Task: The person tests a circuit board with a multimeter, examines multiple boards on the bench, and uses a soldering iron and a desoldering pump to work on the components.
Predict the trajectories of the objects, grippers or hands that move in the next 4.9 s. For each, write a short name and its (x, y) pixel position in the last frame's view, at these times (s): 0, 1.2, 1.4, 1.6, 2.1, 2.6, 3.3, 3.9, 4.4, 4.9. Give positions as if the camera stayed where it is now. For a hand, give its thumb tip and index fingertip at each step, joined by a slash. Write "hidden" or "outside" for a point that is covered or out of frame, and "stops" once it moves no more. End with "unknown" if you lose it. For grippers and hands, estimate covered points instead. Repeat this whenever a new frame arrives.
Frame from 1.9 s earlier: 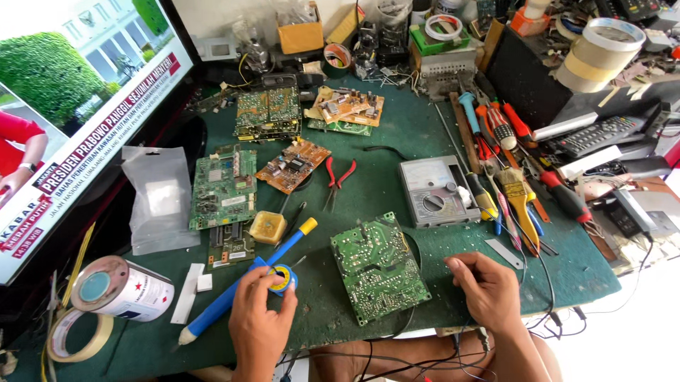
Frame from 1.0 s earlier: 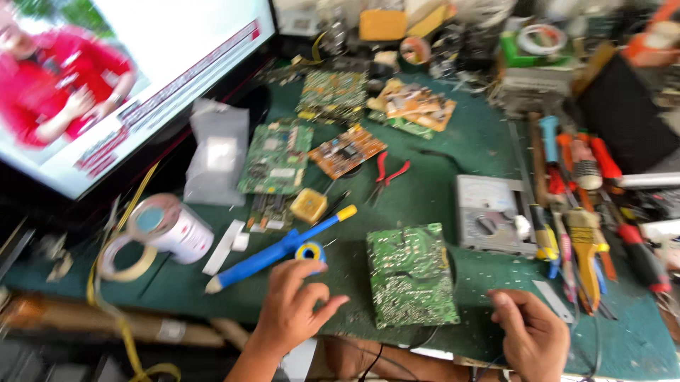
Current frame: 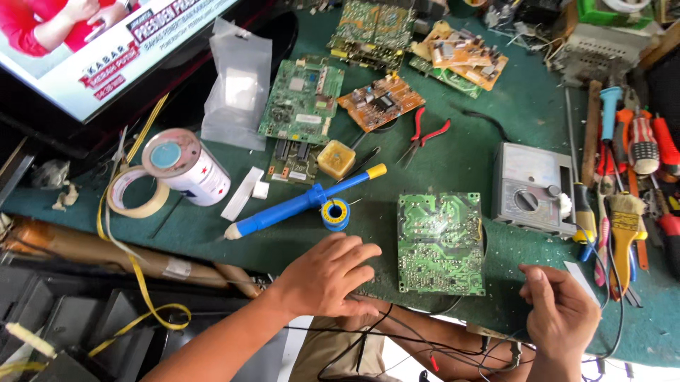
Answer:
left hand: (382, 310)/(364, 276) (382, 309)/(362, 276) (378, 308)/(374, 267) (382, 307)/(366, 273) (380, 306)/(359, 276) (379, 306)/(372, 268) (381, 301)/(360, 272) (384, 307)/(375, 270) (384, 303)/(370, 266) (383, 300)/(366, 269)

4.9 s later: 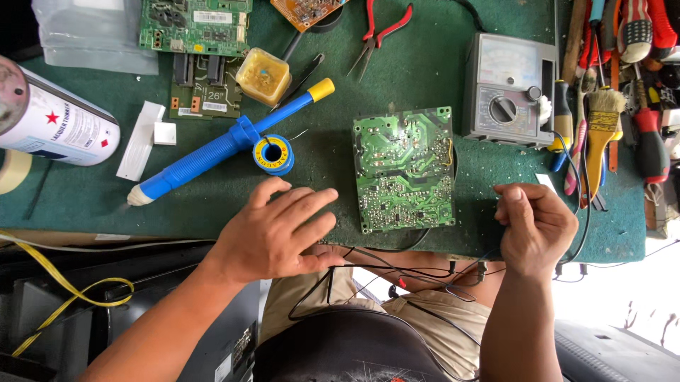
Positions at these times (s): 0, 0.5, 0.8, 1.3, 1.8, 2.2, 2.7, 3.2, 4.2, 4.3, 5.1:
left hand: (348, 254)/(323, 222) (346, 260)/(312, 225) (349, 262)/(318, 226) (353, 263)/(339, 216) (406, 3)/outside outside outside outside outside outside outside
right hand: (516, 185)/(501, 190) (521, 181)/(505, 187) (511, 194)/(496, 198) (510, 200)/(494, 204) (512, 197)/(495, 204) (501, 188)/(485, 193) (503, 187)/(486, 193) (503, 189)/(486, 192) (510, 190)/(494, 193) stops

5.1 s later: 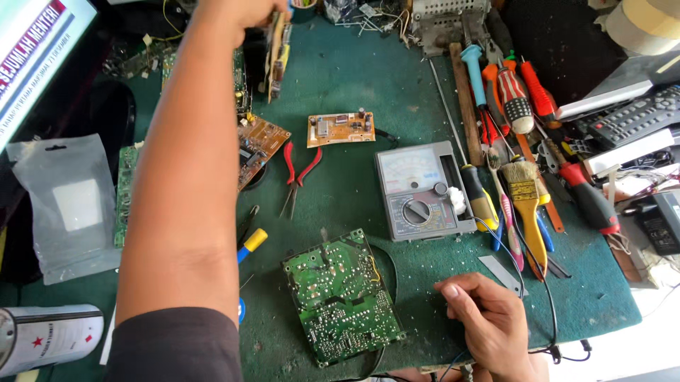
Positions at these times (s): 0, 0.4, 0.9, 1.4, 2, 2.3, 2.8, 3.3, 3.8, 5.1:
tan power board with light green underside: (276, 53) (263, 52) (272, 75) (272, 75) (270, 75) (270, 75) (273, 80) (281, 85) (288, 79) outside
green circuit board with tape strips: (285, 48) outside (260, 10) (262, 20) (257, 17) (257, 16) (254, 23) hidden hidden hidden
left hand: (288, 13)/(283, 22) (231, 2)/outside (226, 6)/outside (234, 10)/(227, 6) (231, 11)/outside (233, 16)/(230, 3) (238, 17)/(240, 8) (271, 37)/(267, 30) (271, 45)/(264, 32) outside
right hand: (449, 286)/(438, 292) (447, 289)/(435, 293) (447, 287)/(434, 292) (448, 285)/(437, 291) (447, 285)/(437, 291) (449, 284)/(437, 290) (448, 283)/(437, 288) (448, 281)/(438, 288) (445, 281)/(440, 292) outside

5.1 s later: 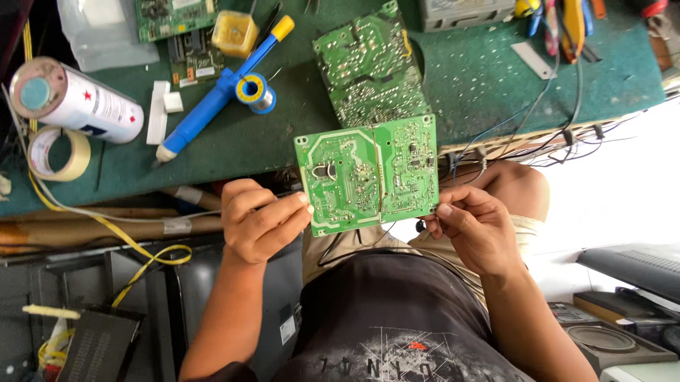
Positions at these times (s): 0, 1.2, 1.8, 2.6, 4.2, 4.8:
dark green circuit board: (370, 66) (367, 43) (352, 14) stops
tan power board with light green underside: (368, 175) (477, 176) (435, 135) (426, 128) (430, 60) (432, 108)
left hand: (304, 208)/(315, 207) (367, 88)/(335, 60) (360, 156)/(357, 144) (334, 143)/(303, 115) (360, 12)/(349, 7) (390, 151)/(392, 155)
right hand: (444, 211)/(438, 202) (539, 219)/(533, 217) (500, 173)/(496, 171) (496, 158)/(492, 156) (547, 12)/(577, 33) (510, 132)/(519, 126)

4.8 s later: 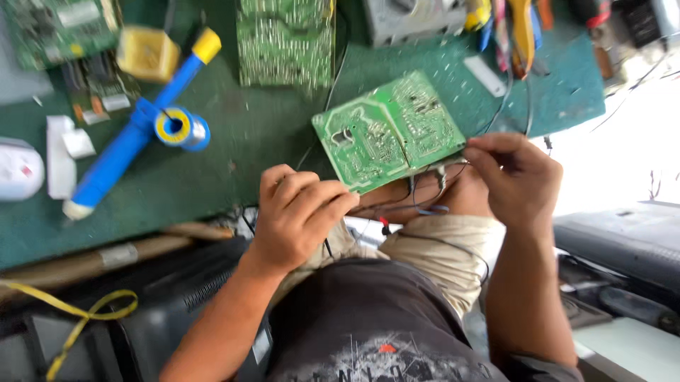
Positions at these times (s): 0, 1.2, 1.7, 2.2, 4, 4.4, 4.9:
tan power board with light green underside: (390, 133) (368, 125) stops
grey analog multimeter with dial: (414, 19) (414, 19) (414, 19) (414, 19) (413, 22) (404, 0) outside
red multimeter probe: (382, 222) (382, 222) (382, 222) hidden hidden (303, 283) (297, 286)
left hand: (349, 195)/(351, 198) (332, 193)/(333, 190) (305, 229)/(318, 246) (422, 249)/(430, 243) (304, 260)/(314, 248) (307, 255)/(321, 246) (308, 262)/(319, 251)
right hand: (468, 150)/(477, 144) (441, 152)/(447, 139) (471, 122)/(482, 127) (547, 90)/(529, 70) (419, 13)/(408, 7) (394, 30)/(414, 15) (388, 23)/(417, 14)

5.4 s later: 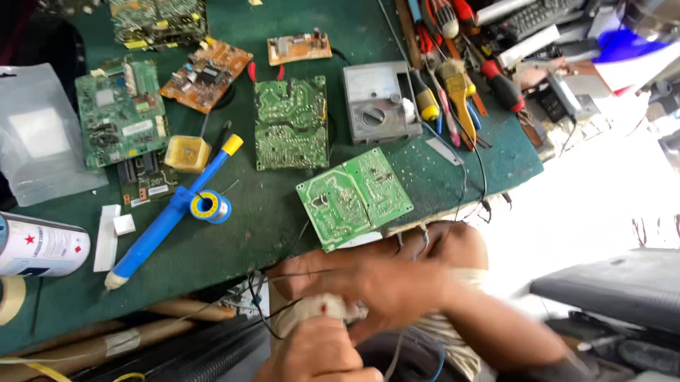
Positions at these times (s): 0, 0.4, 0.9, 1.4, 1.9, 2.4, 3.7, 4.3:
red multimeter probe: (323, 309) (374, 270) (465, 245) (420, 221) (366, 325) (407, 322) (365, 267) (363, 271)
black multimeter probe: hidden hidden hidden (297, 294) (321, 287) (320, 259) (294, 272) (297, 277)
left hand: (357, 376)/(378, 377) (379, 344)/(396, 342) (340, 305)/(350, 288) (298, 288)/(313, 269) (317, 291)/(336, 270) (316, 263)/(324, 245) (318, 267)/(317, 259) (316, 273)/(319, 267)
right hand: (336, 345)/(291, 291) (381, 284)/(375, 274) (432, 215)/(428, 207) (434, 219)/(406, 178) (367, 300)/(341, 297) (418, 310)/(390, 297) (354, 268)/(357, 257) (352, 271)/(352, 264)

